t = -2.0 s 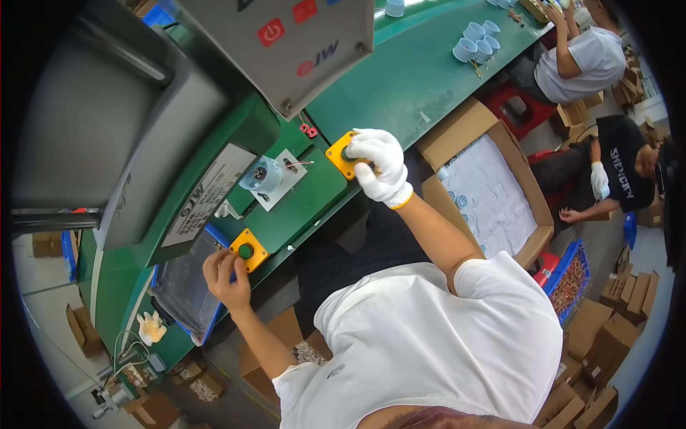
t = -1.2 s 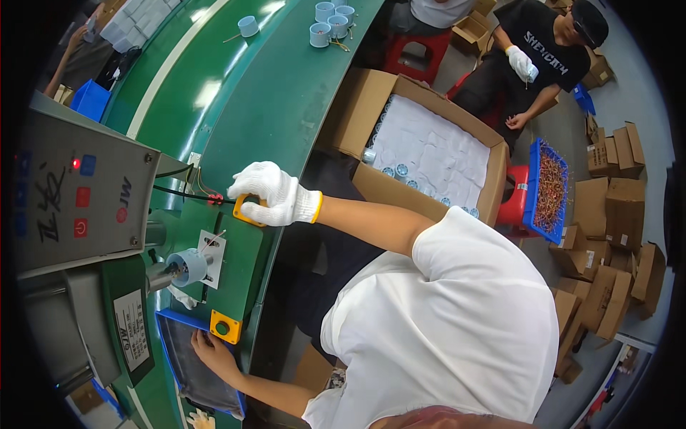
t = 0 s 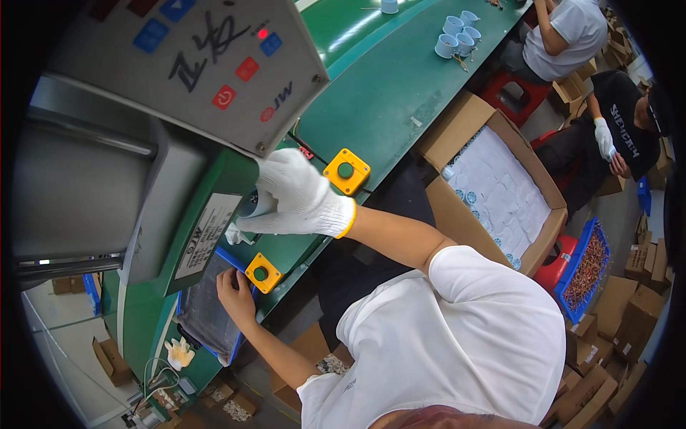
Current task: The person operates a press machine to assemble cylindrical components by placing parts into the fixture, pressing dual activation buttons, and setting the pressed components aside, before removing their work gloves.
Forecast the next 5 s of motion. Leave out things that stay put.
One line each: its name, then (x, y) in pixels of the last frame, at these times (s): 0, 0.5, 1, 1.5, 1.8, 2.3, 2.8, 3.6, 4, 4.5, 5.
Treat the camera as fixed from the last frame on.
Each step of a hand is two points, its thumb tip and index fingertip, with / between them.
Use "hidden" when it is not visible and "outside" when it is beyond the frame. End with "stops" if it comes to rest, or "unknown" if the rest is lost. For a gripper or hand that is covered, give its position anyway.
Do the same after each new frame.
light blue cylindrical housing: (255, 202) hidden hidden hidden hidden hidden (367, 1) stops
light blue cylindrical housing: (446, 45) (446, 45) (418, 50) (267, 213) (267, 209) stops
left hand: (238, 273)/(235, 269) (239, 268)/(236, 266) (240, 275)/(234, 272) (239, 272)/(237, 271) (238, 272)/(236, 270) (251, 280)/(250, 277) (263, 276)/(261, 274) (263, 248)/(259, 247) (266, 246)/(264, 250) (251, 202)/(239, 193) (258, 199)/(249, 197)
right hand: (245, 215)/(235, 176) (316, 59)/(320, 56) (421, 58)/(427, 51) (268, 221)/(250, 190) (263, 216)/(253, 191) (285, 200)/(275, 175) (344, 185)/(342, 176) (348, 159)/(338, 150) (348, 163)/(342, 153) (344, 172)/(336, 157) (342, 176)/(338, 162)

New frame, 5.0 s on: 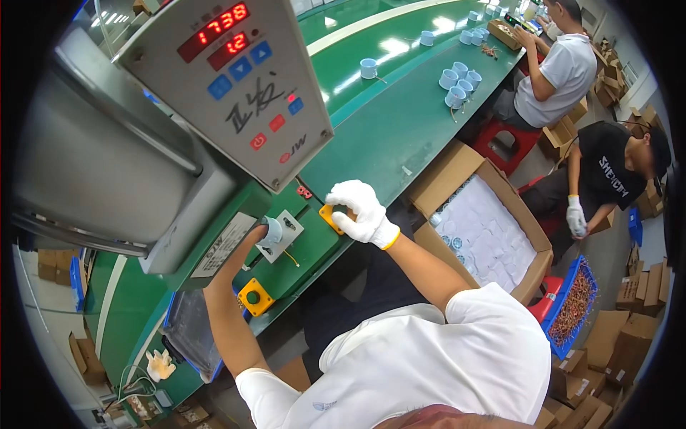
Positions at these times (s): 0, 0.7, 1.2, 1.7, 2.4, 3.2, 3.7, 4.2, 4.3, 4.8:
light blue cylindrical housing: (269, 231) (269, 231) (269, 231) (269, 231) (286, 213) (351, 71) stops
light blue cylindrical housing: (464, 87) (464, 87) (464, 87) (464, 87) (464, 87) (464, 87) (464, 87) (464, 87) (464, 87) (444, 82)
light blue cylindrical housing: (456, 97) (456, 97) (456, 97) (456, 97) (456, 97) (456, 97) (440, 103) (346, 165) stops
light blue cylindrical housing: (448, 79) (448, 79) (448, 79) (448, 79) (448, 79) (449, 80) (443, 83) (353, 147) stops
left hand: (257, 230)/(249, 227) (257, 296)/(253, 298) (230, 293)/(224, 286) (233, 294)/(231, 292) (228, 295)/(225, 295) stops
right hand: (335, 217)/(332, 204) (335, 221)/(334, 217) (337, 211)/(331, 199) (330, 218)/(326, 205) (275, 222)/(275, 191) (458, 81)/(452, 70) (445, 95)/(442, 93) (434, 67)/(432, 62) (456, 68)/(457, 60) (450, 75)/(455, 66)

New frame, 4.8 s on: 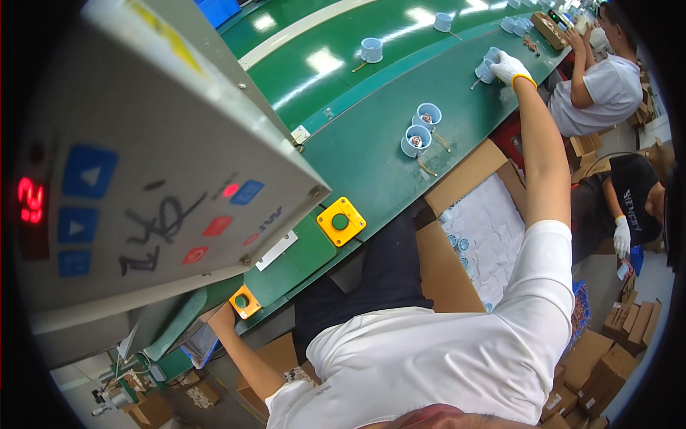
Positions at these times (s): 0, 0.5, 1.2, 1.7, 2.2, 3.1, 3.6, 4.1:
light blue cylindrical housing: hidden hidden (415, 165) (253, 270) (251, 267) (257, 256) stops
light blue cylindrical housing: (486, 72) (460, 108) (401, 181) stops
light blue cylindrical housing: (493, 57) (452, 87) (400, 124) stops
left hand: (218, 285)/(214, 284) (217, 284)/(213, 282) (220, 280)/(217, 279) (221, 279)/(220, 279) (211, 279)/(211, 279) (250, 303)/(249, 303) (195, 296)/(210, 308) (227, 274)/(226, 268)
right hand: (491, 64)/(497, 54) (467, 92)/(460, 87) (424, 152)/(412, 125) (265, 242)/(248, 221) (251, 261)/(247, 232) (347, 228)/(341, 219) (347, 213)/(343, 203) (346, 217)/(344, 203)

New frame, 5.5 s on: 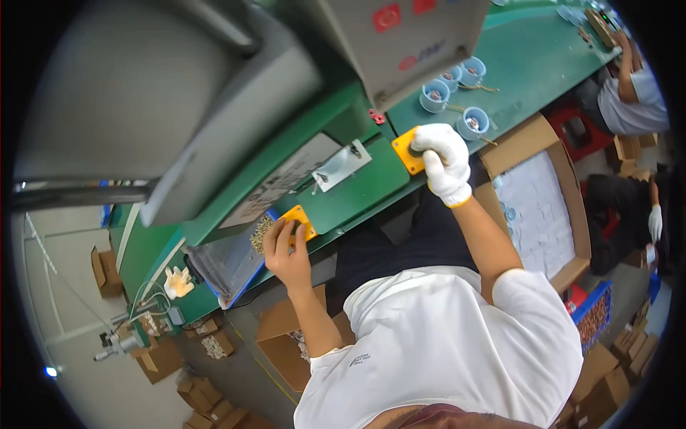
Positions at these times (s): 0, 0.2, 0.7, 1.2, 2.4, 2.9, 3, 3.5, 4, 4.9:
light blue cylindrical housing: (473, 123) (473, 123) (473, 123) (473, 123) hidden (479, 121) (450, 126) (333, 164) (340, 166) (332, 163)
left hand: (299, 223)/(290, 220) (296, 223)/(288, 223) (269, 218)/(265, 214) (271, 219)/(266, 217) (273, 214)/(269, 212) (275, 221)/(269, 214) (277, 224)/(271, 216) (276, 220)/(272, 218) (275, 219)/(270, 217) (298, 214)/(293, 212)
right hand: (422, 153)/(420, 144) (413, 149)/(413, 146) (421, 154)/(419, 143) (326, 178)/(328, 133) (370, 42)/(375, 27) (471, 134)/(480, 122) (446, 143)/(473, 118) (318, 168)/(313, 133) (323, 169)/(324, 137) (424, 141)/(418, 129)

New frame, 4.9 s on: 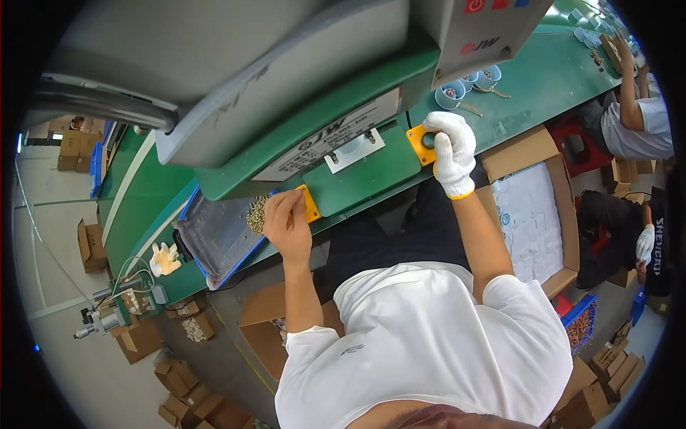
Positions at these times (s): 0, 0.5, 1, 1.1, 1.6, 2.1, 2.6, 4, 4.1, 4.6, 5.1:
light blue cylindrical housing: (349, 146) (349, 146) (349, 146) (349, 146) (349, 146) hidden hidden (353, 135) (370, 137) hidden hidden
left hand: (300, 196)/(295, 193) (310, 179)/(302, 177) (317, 135)/(305, 126) (326, 129)/(315, 119) (340, 131)/(329, 123) (325, 186)/(315, 177) (268, 215)/(261, 207) (295, 183)/(293, 180) (294, 186)/(291, 182) stops
right hand: (436, 134)/(431, 122) (438, 134)/(431, 122) (437, 133)/(431, 124) (437, 132)/(431, 124) (439, 132)/(432, 122) (444, 143)/(438, 131) (444, 142)/(440, 126) (341, 151)/(346, 96) (357, 145)/(368, 89) (400, 39)/(402, 20) (436, 117)/(446, 101)

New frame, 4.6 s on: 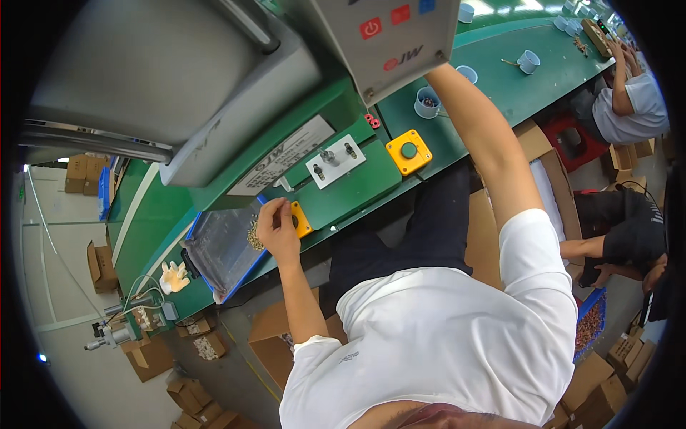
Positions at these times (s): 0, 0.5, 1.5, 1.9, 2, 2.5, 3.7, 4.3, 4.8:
light blue cylindrical housing: (428, 102) (417, 106) (328, 160) (324, 170) (325, 163) stops
left hand: (286, 203)/(282, 201) (285, 205)/(280, 203) (301, 232)/(294, 230) (302, 232)/(294, 230) (300, 231)/(292, 229) (285, 219)/(282, 221) (290, 173)/(284, 168) (314, 153)/(307, 143) (292, 233)/(285, 230)
right hand: (372, 57)/(373, 39) (410, 129)/(417, 113) (314, 171)/(314, 137) (321, 173)/(324, 145) (356, 166)/(359, 145) (405, 151)/(405, 147) (408, 157)/(406, 145) (407, 158)/(406, 147) (399, 155)/(402, 151)

